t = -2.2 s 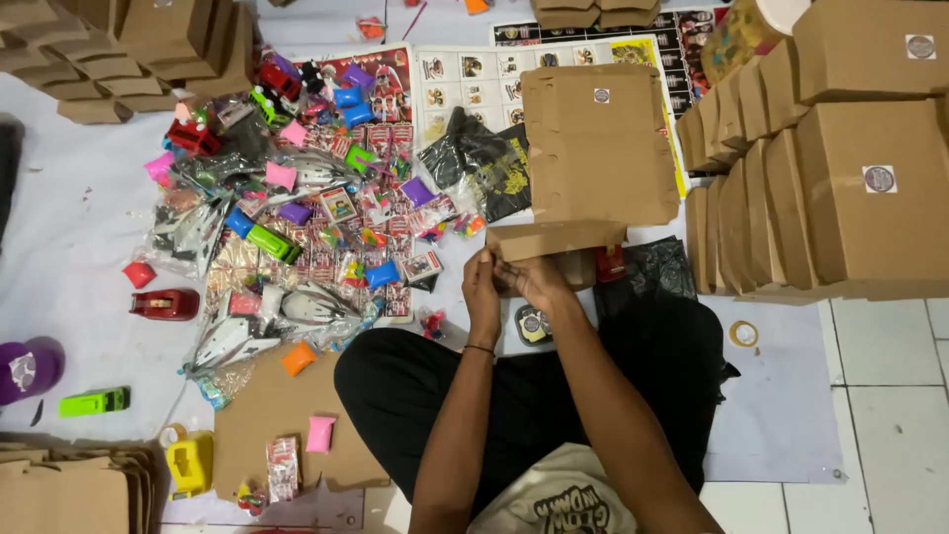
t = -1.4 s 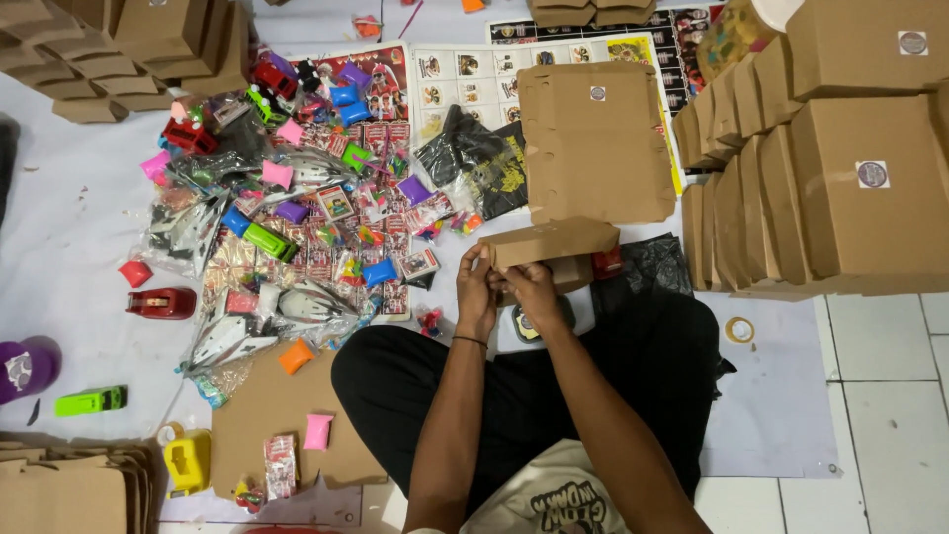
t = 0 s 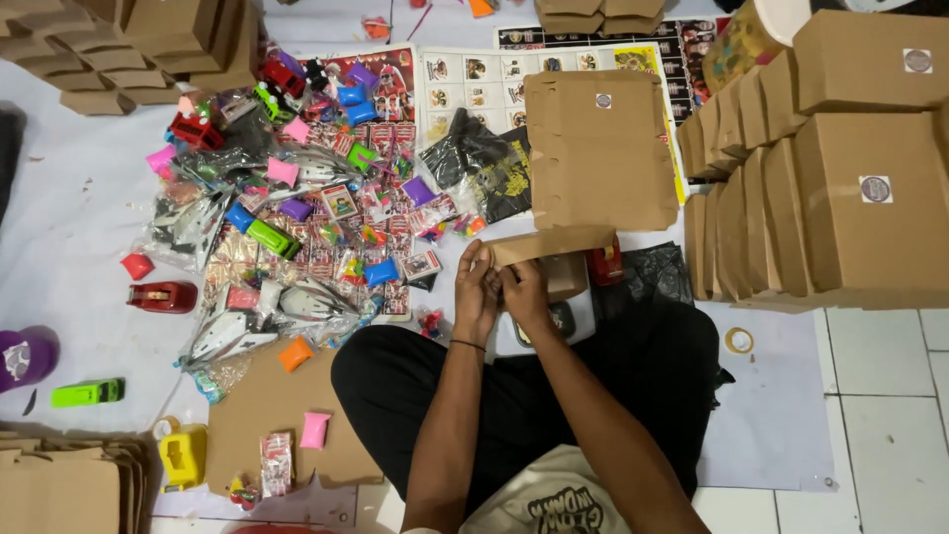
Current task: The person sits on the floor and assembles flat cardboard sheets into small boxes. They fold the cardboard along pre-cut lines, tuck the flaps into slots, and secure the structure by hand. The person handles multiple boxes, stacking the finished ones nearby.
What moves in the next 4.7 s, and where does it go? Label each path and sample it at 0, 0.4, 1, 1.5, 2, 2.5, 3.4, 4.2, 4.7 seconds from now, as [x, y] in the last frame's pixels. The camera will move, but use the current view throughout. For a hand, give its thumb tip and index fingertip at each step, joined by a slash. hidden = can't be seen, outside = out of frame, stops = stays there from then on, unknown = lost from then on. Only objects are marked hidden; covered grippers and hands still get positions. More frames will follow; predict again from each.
small folded cardboard box with sticker: [552, 255] [544, 253] [528, 259] [524, 260] [535, 253] [536, 254] [533, 249] [530, 246] [534, 242]
left hand: [487, 250]/[480, 241] [480, 251]/[476, 245] [459, 248]/[466, 252] [454, 247]/[459, 255] [491, 259]/[481, 250] [495, 267]/[473, 263] [492, 266]/[483, 268] [491, 263]/[482, 266] [491, 259]/[480, 260]
right hand: [503, 268]/[497, 264] [499, 273]/[497, 265] [585, 270]/[593, 261] [585, 241]/[589, 237] [594, 258]/[600, 248] [595, 265]/[600, 255] [583, 266]/[594, 261] stops

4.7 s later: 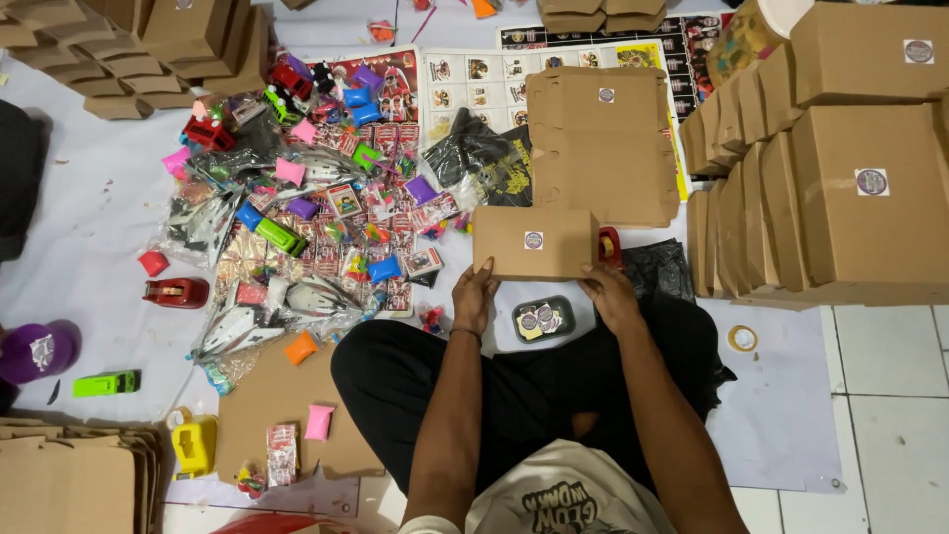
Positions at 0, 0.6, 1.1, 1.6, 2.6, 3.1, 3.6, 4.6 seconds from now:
left hand: [491, 260]/[481, 262] [494, 250]/[479, 247] [493, 247]/[472, 245] [483, 248]/[470, 241] [503, 254]/[476, 243] [503, 253]/[473, 246] [515, 259]/[470, 237] [486, 252]/[480, 249]
right hand: [581, 262]/[589, 265] [580, 260]/[589, 257] [580, 264]/[587, 256] [580, 265]/[598, 245] [568, 263]/[582, 246] [570, 263]/[586, 241] [562, 267]/[587, 241] [577, 272]/[584, 252]

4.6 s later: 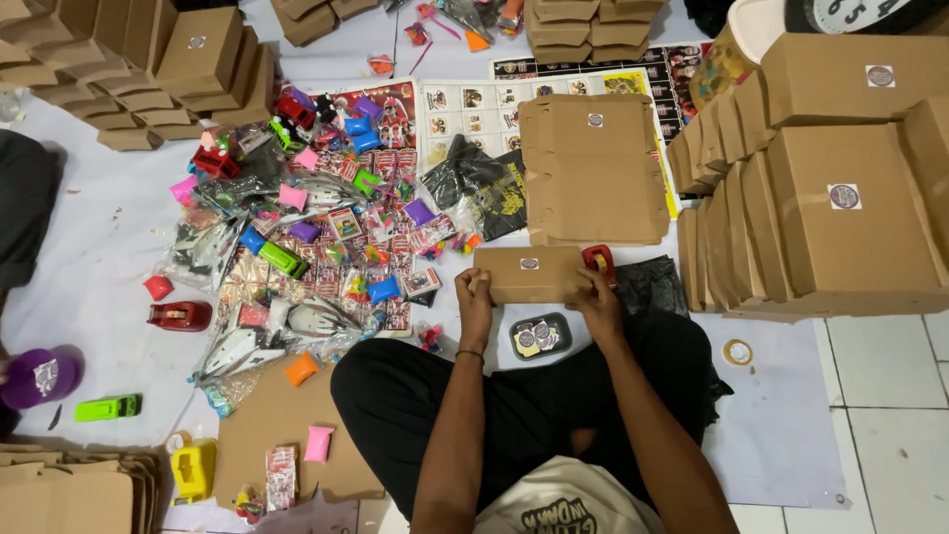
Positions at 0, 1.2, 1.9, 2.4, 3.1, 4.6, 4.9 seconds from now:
small folded cardboard box with sticker: [529, 273] [489, 243] [488, 239] [491, 241] stops
left hand: [484, 272]/[479, 269] [481, 263]/[446, 245] [489, 263]/[446, 245] [496, 280]/[450, 247] stops
right hand: [573, 291]/[579, 270] [580, 285]/[583, 273] [558, 313]/[554, 301] [591, 288]/[595, 282] [606, 285]/[605, 286] [604, 289]/[607, 282] [605, 292]/[621, 279]

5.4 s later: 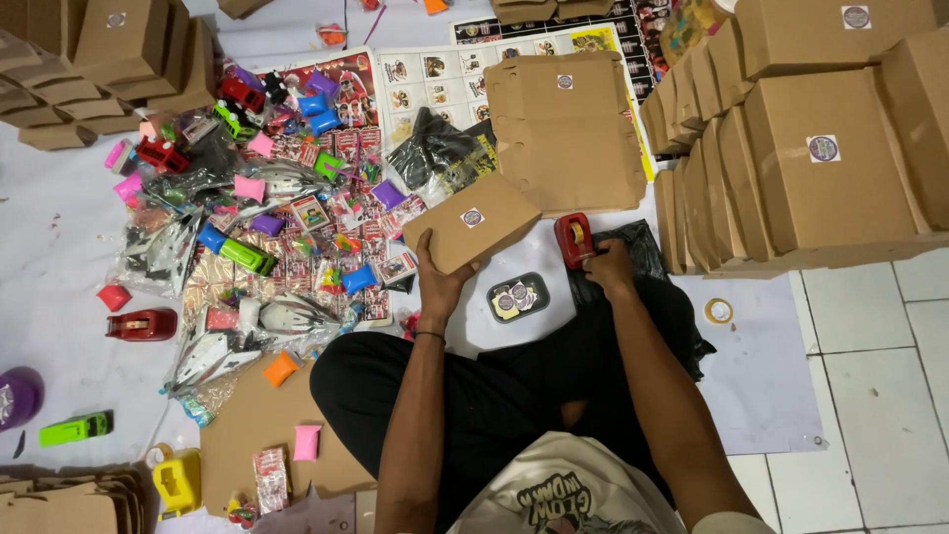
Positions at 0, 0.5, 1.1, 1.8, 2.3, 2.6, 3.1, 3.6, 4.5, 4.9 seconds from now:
small folded cardboard box with sticker: [473, 223] [472, 221] [472, 220] [476, 217] [489, 215] [492, 214] [494, 213] stops
left hand: [480, 258]/[431, 225] [481, 259]/[431, 225] [479, 256]/[429, 224] [480, 255]/[434, 225] [484, 258]/[443, 236] [485, 257]/[448, 236] stops
right hand: [585, 261]/[601, 247] [589, 259]/[601, 246] [567, 273]/[567, 262] [545, 274]/[546, 265] [524, 250]/[528, 242] [519, 247]/[530, 231] [517, 242]/[535, 229] [517, 242]/[534, 231] [517, 245]/[536, 235] [516, 243]/[539, 237]

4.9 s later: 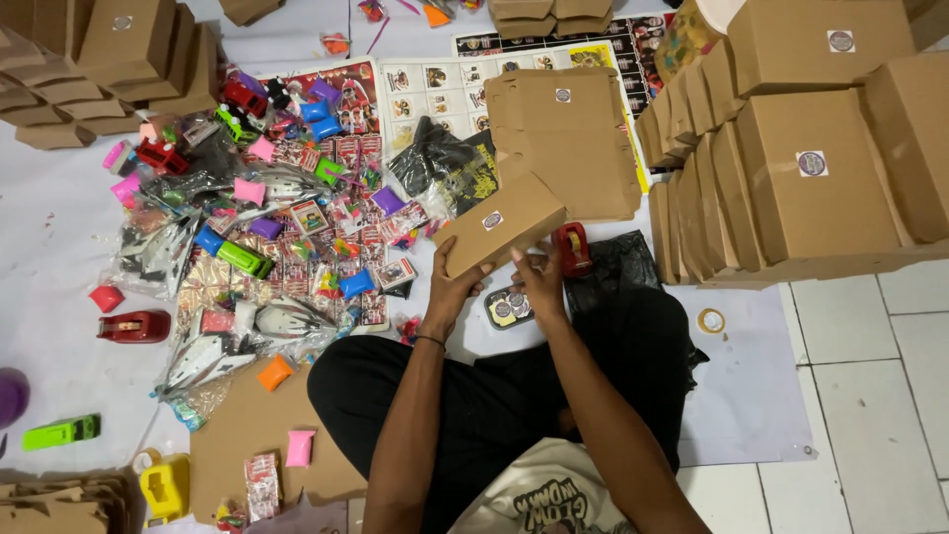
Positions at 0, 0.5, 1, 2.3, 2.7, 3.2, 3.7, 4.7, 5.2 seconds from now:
small folded cardboard box with sticker: [498, 225] [498, 226] [503, 227] [555, 272] [577, 261] [767, 181] [859, 156] [857, 150] [860, 161]
left hand: [489, 266]/[453, 242] [489, 266]/[455, 241] [492, 267]/[458, 240] [514, 299]/[477, 239] [524, 272]/[527, 273] [751, 292]/[698, 210] [850, 248]/[780, 177] [846, 244]/[788, 171] [703, 246]/[671, 197]
right hand: [515, 250]/[537, 245] [518, 256]/[516, 257] [518, 252]/[555, 235] [613, 265]/[614, 257] [630, 275]/[635, 266] [829, 251]/[839, 236] [933, 229]/outside [921, 226]/outside [909, 244]/[947, 240]

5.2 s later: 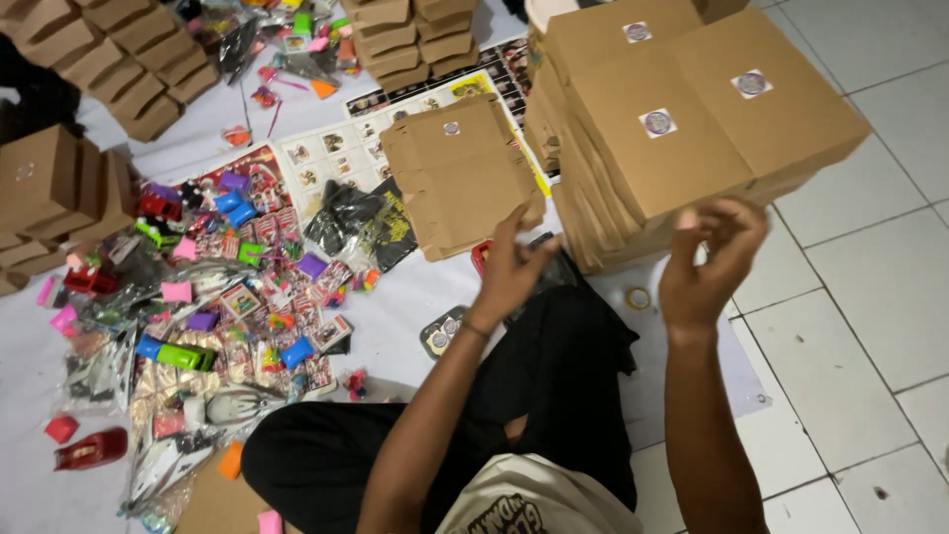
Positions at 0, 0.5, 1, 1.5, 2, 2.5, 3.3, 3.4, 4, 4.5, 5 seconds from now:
flat die-cut cardboard sheet: [461, 175] [461, 175] [461, 175] [461, 175] [461, 175] [456, 183] [457, 146] [484, 155] [491, 134] [459, 153] [423, 208]
flat die-cut cardboard sheet: hidden hidden hidden hidden hidden hidden [399, 200] [399, 200] [399, 200] [406, 198] [403, 163]
red tape dispenser: [483, 258] [479, 269] [473, 270] [480, 274] [474, 280] [468, 287] stops
left hand: [560, 246]/[529, 208] [435, 346]/[424, 325] [436, 371]/[424, 315] [428, 366]/[426, 326] [435, 369]/[423, 317] [438, 364]/[425, 320] [436, 348]/[420, 314] [441, 349]/[423, 316] [424, 287]/[409, 279] [437, 259]/[426, 258] [396, 264]/[398, 256]
right hand: [691, 211]/[717, 202] [499, 284]/[501, 269] [479, 293]/[495, 259] [490, 292]/[506, 271] [464, 265]/[467, 251] [460, 252]/[454, 243] [482, 199]/[482, 200] [501, 186]/[495, 190] [531, 176]/[525, 164] [537, 193]/[535, 182] [500, 229]/[497, 230]

